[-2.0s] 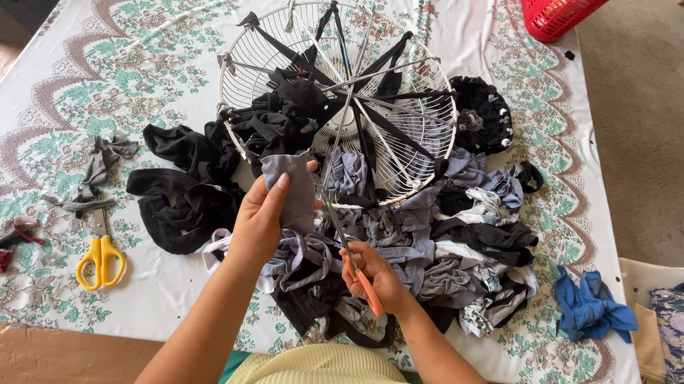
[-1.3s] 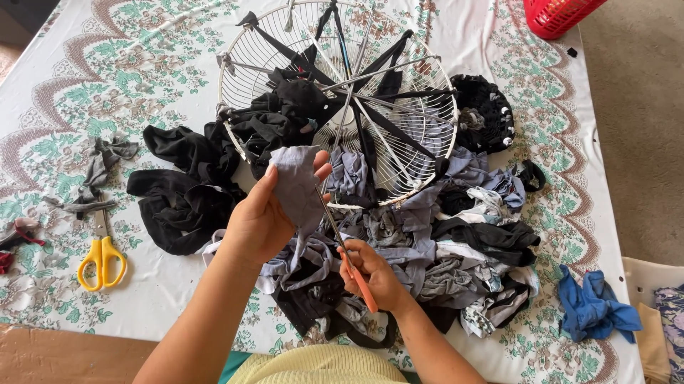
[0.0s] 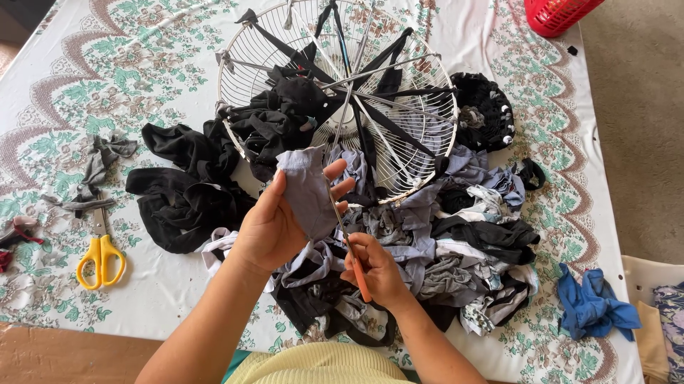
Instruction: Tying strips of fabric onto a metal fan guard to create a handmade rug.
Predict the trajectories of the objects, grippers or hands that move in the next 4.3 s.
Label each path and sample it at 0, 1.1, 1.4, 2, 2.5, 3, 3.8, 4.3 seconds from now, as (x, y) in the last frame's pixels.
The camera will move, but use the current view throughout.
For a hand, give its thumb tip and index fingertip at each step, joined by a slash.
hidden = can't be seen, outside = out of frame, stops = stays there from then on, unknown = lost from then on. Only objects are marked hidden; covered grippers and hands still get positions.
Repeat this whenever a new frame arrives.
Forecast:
orange-handled scissors: (346, 239) (351, 241) (352, 241) (356, 241) (358, 237) (376, 225) (401, 212) (405, 210)
gray-blue fabric strip: (308, 194) (321, 201) (315, 192) (319, 194) (324, 199) (321, 198) (343, 234) (347, 223)
left hand: (273, 172)/(319, 155) (296, 186)/(326, 154) (302, 193)/(317, 179) (333, 198)/(329, 191) (334, 198)/(333, 198) (296, 175)/(329, 171) (340, 230)/(342, 234) (354, 244)/(349, 214)
right hand: (339, 273)/(347, 239) (344, 275)/(342, 239) (346, 273)/(345, 241) (347, 273)/(346, 238) (348, 271)/(347, 240) (352, 259)/(364, 222) (357, 242)/(380, 209) (365, 232)/(390, 205)

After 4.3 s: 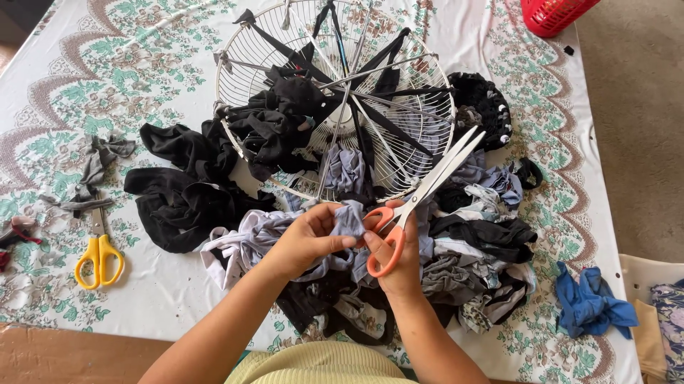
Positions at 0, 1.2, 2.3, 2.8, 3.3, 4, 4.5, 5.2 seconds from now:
orange-handled scissors: (406, 209) (375, 223) (353, 227) (353, 229) (346, 227) (346, 228) (396, 178) (396, 179)
gray-blue fabric strip: (348, 222) (330, 218) (324, 213) (323, 216) (319, 214) (322, 213) (331, 215) (360, 230)
left hand: (356, 243)/(351, 213) (334, 215)/(325, 193) (329, 200)/(314, 184) (327, 207)/(312, 183) (322, 202)/(299, 186) (323, 198)/(301, 183) (334, 232)/(340, 215) (341, 243)/(350, 200)
right hand: (367, 231)/(391, 204) (359, 258)/(371, 220) (343, 261)/(357, 230) (340, 264)/(356, 230) (331, 258)/(349, 222) (331, 258)/(346, 229) (399, 196)/(412, 175) (384, 220)/(377, 214)

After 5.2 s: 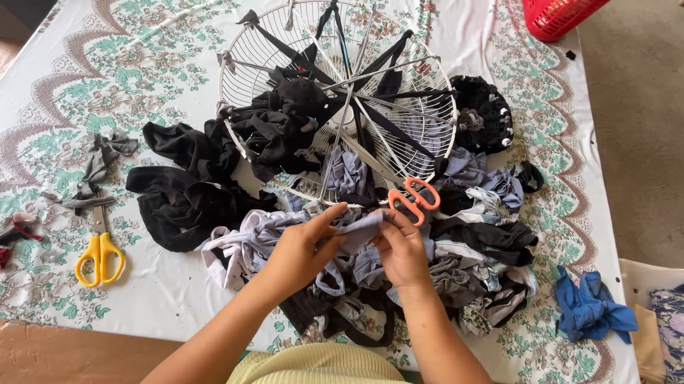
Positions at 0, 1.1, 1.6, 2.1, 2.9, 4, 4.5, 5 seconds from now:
orange-handled scissors: (393, 179) (388, 175) (359, 236) (357, 242) (357, 242) (357, 248) (358, 253) (361, 252)
gray-blue fabric strip: (358, 230) (315, 218) (292, 186) (295, 191) (299, 198) (301, 216) (313, 231) (329, 236)
left hand: (338, 243)/(347, 200) (320, 226)/(321, 209) (296, 191)/(292, 172) (298, 198)/(299, 176) (306, 207)/(308, 191) (307, 216)/(314, 201) (321, 234)/(327, 225) (340, 243)/(345, 236)
right hand: (382, 220)/(375, 214) (402, 210)/(404, 178) (381, 274)/(360, 235) (388, 289)/(357, 242) (373, 282)/(359, 239) (378, 288)/(360, 250) (383, 295)/(356, 257) (389, 293)/(353, 259)

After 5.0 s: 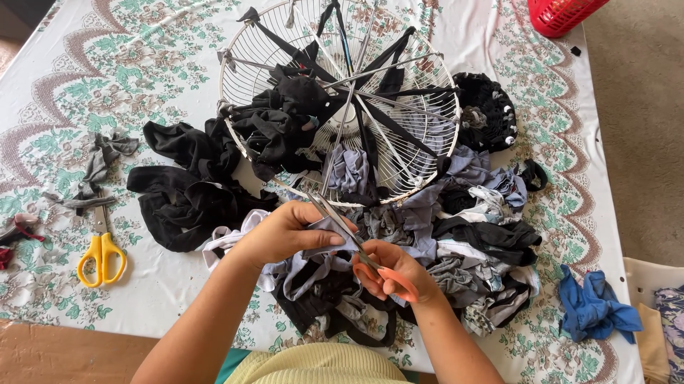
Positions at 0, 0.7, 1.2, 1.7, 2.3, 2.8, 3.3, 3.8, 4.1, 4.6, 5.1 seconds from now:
orange-handled scissors: (362, 253) (372, 249) (404, 185) (392, 178) stops
gray-blue fabric strip: (330, 236) (339, 249) (335, 233) (368, 229) (370, 231) (366, 229) (374, 232) (378, 242) (378, 245) (373, 246) (374, 240)
left hand: (341, 243)/(347, 236) (345, 254)/(355, 246) (337, 218)/(341, 216) (359, 227)/(360, 220) (367, 228)/(368, 224) (361, 230)/(363, 224) (367, 244)/(366, 242) (372, 246)/(371, 241) (370, 248)/(368, 246) (365, 248)/(365, 243) (363, 245)/(361, 239)
right hand: (390, 294)/(354, 259) (391, 290)/(365, 258) (413, 206)/(422, 191) (375, 229)/(381, 222) (367, 231)/(371, 221) (379, 234)/(372, 210) (384, 227)/(387, 224) (380, 245)/(382, 241) (378, 247)/(378, 242) (371, 251)/(372, 243) (370, 247)/(373, 235)

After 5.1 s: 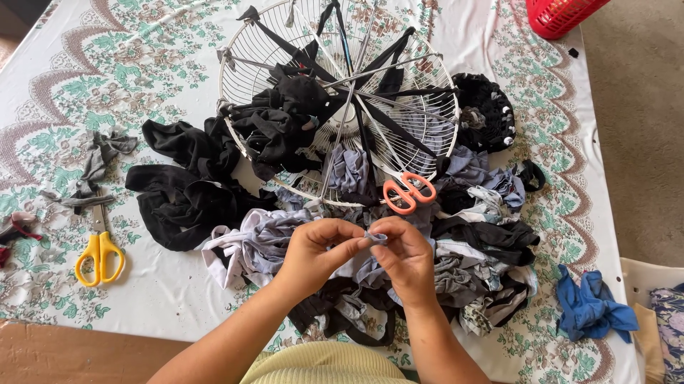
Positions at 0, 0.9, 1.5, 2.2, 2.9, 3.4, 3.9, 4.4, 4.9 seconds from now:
gray-blue fabric strip: (375, 238) (360, 243) (368, 239) (382, 237) (376, 245) (372, 239) (370, 237) (366, 240) (367, 252)
right hand: (371, 245)/(375, 234) (351, 257)/(357, 249) (372, 238)/(371, 239) (386, 238)/(387, 236) (380, 246)/(382, 244) (369, 242)/(375, 240) (382, 241)/(373, 239) (371, 243)/(369, 233) (370, 258)/(372, 253)

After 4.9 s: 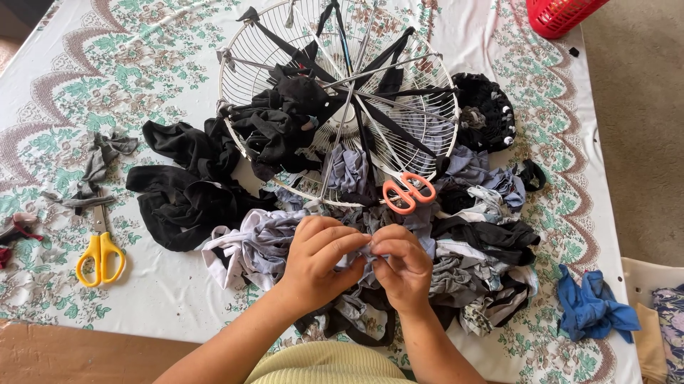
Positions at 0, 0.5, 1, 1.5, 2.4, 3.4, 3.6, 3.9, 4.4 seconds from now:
orange-handled scissors: (393, 176) (393, 176) (393, 176) (397, 183) (390, 231) (357, 230) stops
gray-blue fabric strip: (367, 251) (371, 254) (354, 254) (333, 232) (326, 227) stops
left hand: (365, 248)/(370, 235) (365, 252)/(369, 248) (358, 248)/(359, 243) (342, 214)/(340, 206) (329, 200)/(327, 194) (327, 207)/(327, 203) stops
right hand: (370, 257)/(372, 252) (371, 257)/(374, 252) (385, 212)/(381, 214) (417, 212)/(410, 181) (383, 268)/(388, 222) (352, 284)/(359, 227) (351, 284)/(359, 228) (350, 284)/(357, 228) (352, 277)/(360, 233)

